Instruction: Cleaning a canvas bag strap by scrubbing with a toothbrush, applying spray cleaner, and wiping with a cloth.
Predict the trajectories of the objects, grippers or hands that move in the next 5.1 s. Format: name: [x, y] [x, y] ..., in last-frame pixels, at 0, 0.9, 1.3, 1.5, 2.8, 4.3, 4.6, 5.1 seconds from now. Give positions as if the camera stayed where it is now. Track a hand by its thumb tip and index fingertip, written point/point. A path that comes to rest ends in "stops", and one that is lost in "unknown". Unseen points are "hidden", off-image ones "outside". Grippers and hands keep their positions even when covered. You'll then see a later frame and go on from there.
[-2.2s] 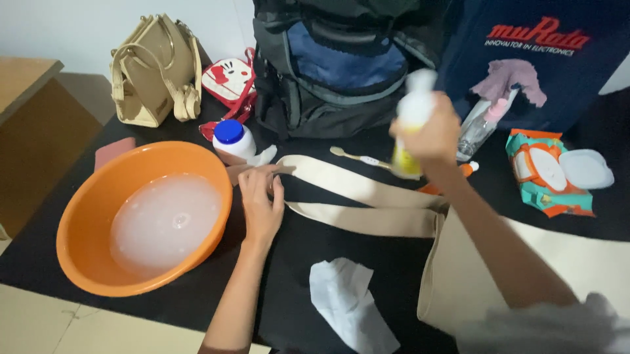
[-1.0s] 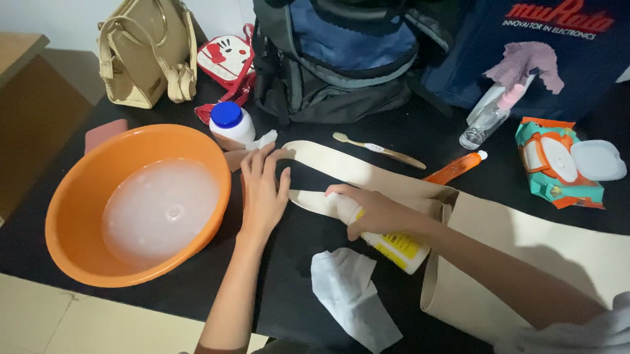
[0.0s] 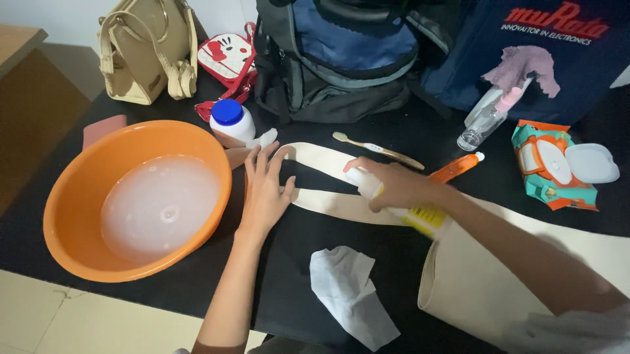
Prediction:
white and yellow pump bottle: [399, 204] [400, 184] [387, 174] [363, 165] [409, 210] [453, 90] [438, 100] [441, 100]
right hand: [376, 212]/[353, 169] [386, 190]/[358, 158] [367, 181]/[340, 148] [348, 176]/[317, 141] [394, 225]/[359, 192] [432, 96]/[463, 53] [417, 99]/[461, 69] [392, 162]/[402, 153]

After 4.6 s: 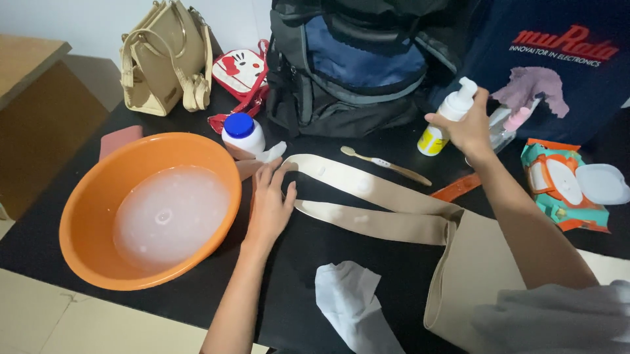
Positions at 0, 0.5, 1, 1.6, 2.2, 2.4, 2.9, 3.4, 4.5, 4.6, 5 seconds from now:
toothbrush: [385, 163] [389, 164] [410, 150] [396, 171] [391, 175] [391, 175] [388, 174] [384, 176] [382, 179] [383, 178] [386, 173]
left hand: [293, 183]/[291, 165] [294, 186]/[295, 164] [294, 185]/[305, 158] [300, 192]/[301, 161] [282, 179]/[283, 168] [294, 178]/[296, 162] [292, 167]/[293, 167] [293, 177]/[296, 162] [307, 204]/[304, 184] stops
right hand: [425, 117]/[469, 89] [399, 178]/[409, 169] [417, 162]/[420, 159] [402, 182]/[402, 180] [396, 188]/[398, 178] [396, 189]/[396, 176] [393, 188]/[394, 171] [393, 193]/[394, 170] [393, 196]/[403, 156] [393, 197]/[403, 157] [393, 187]/[394, 168]

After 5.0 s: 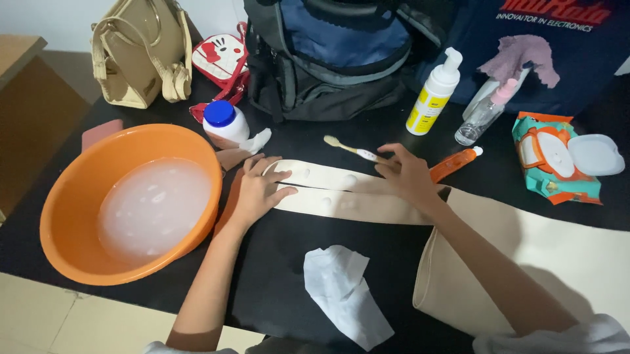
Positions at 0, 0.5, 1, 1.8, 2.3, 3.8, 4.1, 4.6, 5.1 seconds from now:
toothbrush: [366, 154] [379, 146] [370, 145] [382, 157] [357, 207] [337, 195] [335, 198] [325, 199] [366, 203]
left hand: [296, 190]/[290, 174] [291, 188]/[286, 173] [291, 189]/[284, 169] stops
right hand: [380, 169]/[380, 149] [364, 186]/[388, 164] [353, 190]/[379, 164] [397, 168]/[396, 161] [366, 233]/[359, 210] [344, 215]/[333, 202] [339, 217]/[333, 209] [338, 218]/[336, 220] [375, 223]/[365, 207]

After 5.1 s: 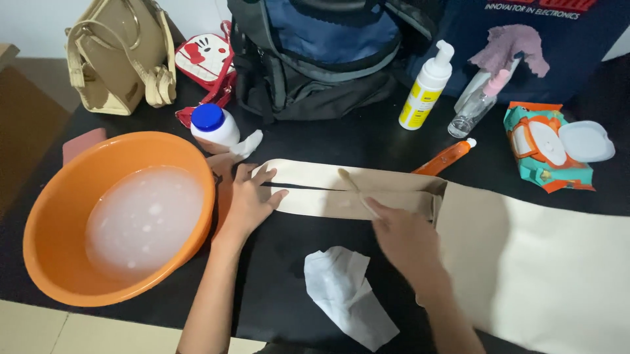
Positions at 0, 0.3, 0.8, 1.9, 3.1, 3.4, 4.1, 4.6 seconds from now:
toothbrush: [365, 201] [376, 201] [367, 204] [352, 223] [317, 228] [308, 234] [355, 234] [377, 226]
left hand: [286, 192]/[274, 169] [285, 192]/[274, 169] [284, 193]/[276, 170] [275, 196]/[277, 173] [266, 191]/[277, 171] stops
right hand: [375, 221]/[364, 204] [383, 224]/[372, 205] [386, 234]/[380, 209] [361, 258]/[356, 229] [334, 260]/[327, 234] [329, 261]/[319, 235] [373, 267]/[357, 237] [386, 263]/[379, 228]

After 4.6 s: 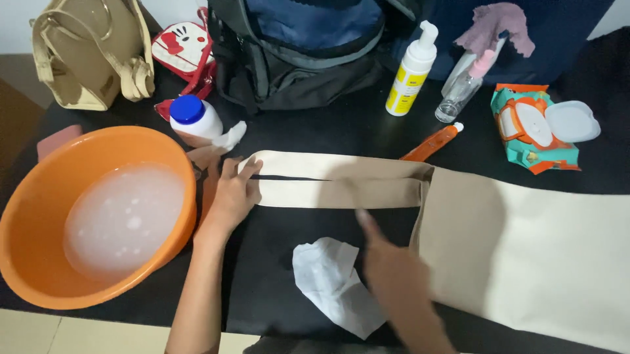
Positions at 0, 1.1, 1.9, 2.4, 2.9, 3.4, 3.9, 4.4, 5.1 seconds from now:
toothbrush: [362, 214] [379, 196] [366, 219] [388, 231] [395, 203] [309, 196] [332, 189] [334, 200] [360, 199]
right hand: [371, 251]/[365, 216] [379, 231]/[381, 204] [384, 259]/[377, 221] [391, 269]/[387, 236] [399, 237]/[397, 206] [321, 226]/[310, 203] [341, 220]/[331, 197] [340, 227]/[336, 201] [358, 230]/[355, 206]

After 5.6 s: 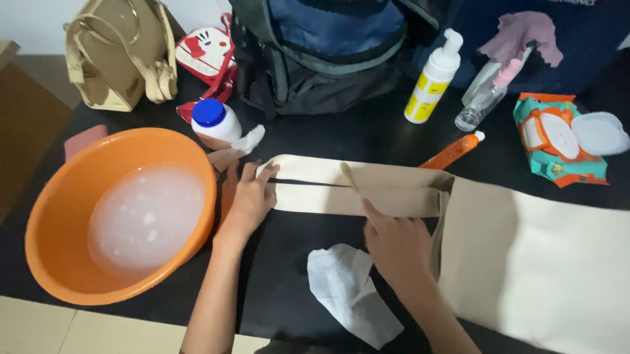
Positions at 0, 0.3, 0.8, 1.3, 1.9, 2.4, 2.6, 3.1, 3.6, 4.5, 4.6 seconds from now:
toothbrush: [360, 196] [335, 201] [312, 197] [331, 185] [378, 196] [372, 213] [398, 203] [345, 224] [306, 224] [326, 214] [337, 231]
right hand: [370, 226]/[360, 204] [354, 227]/[345, 217] [325, 215]/[322, 213] [345, 210]/[333, 196] [386, 224]/[380, 200] [386, 246]/[381, 214] [400, 239]/[401, 211] [360, 257]/[351, 222] [327, 253]/[315, 226] [346, 248]/[336, 221] [355, 254]/[342, 227]

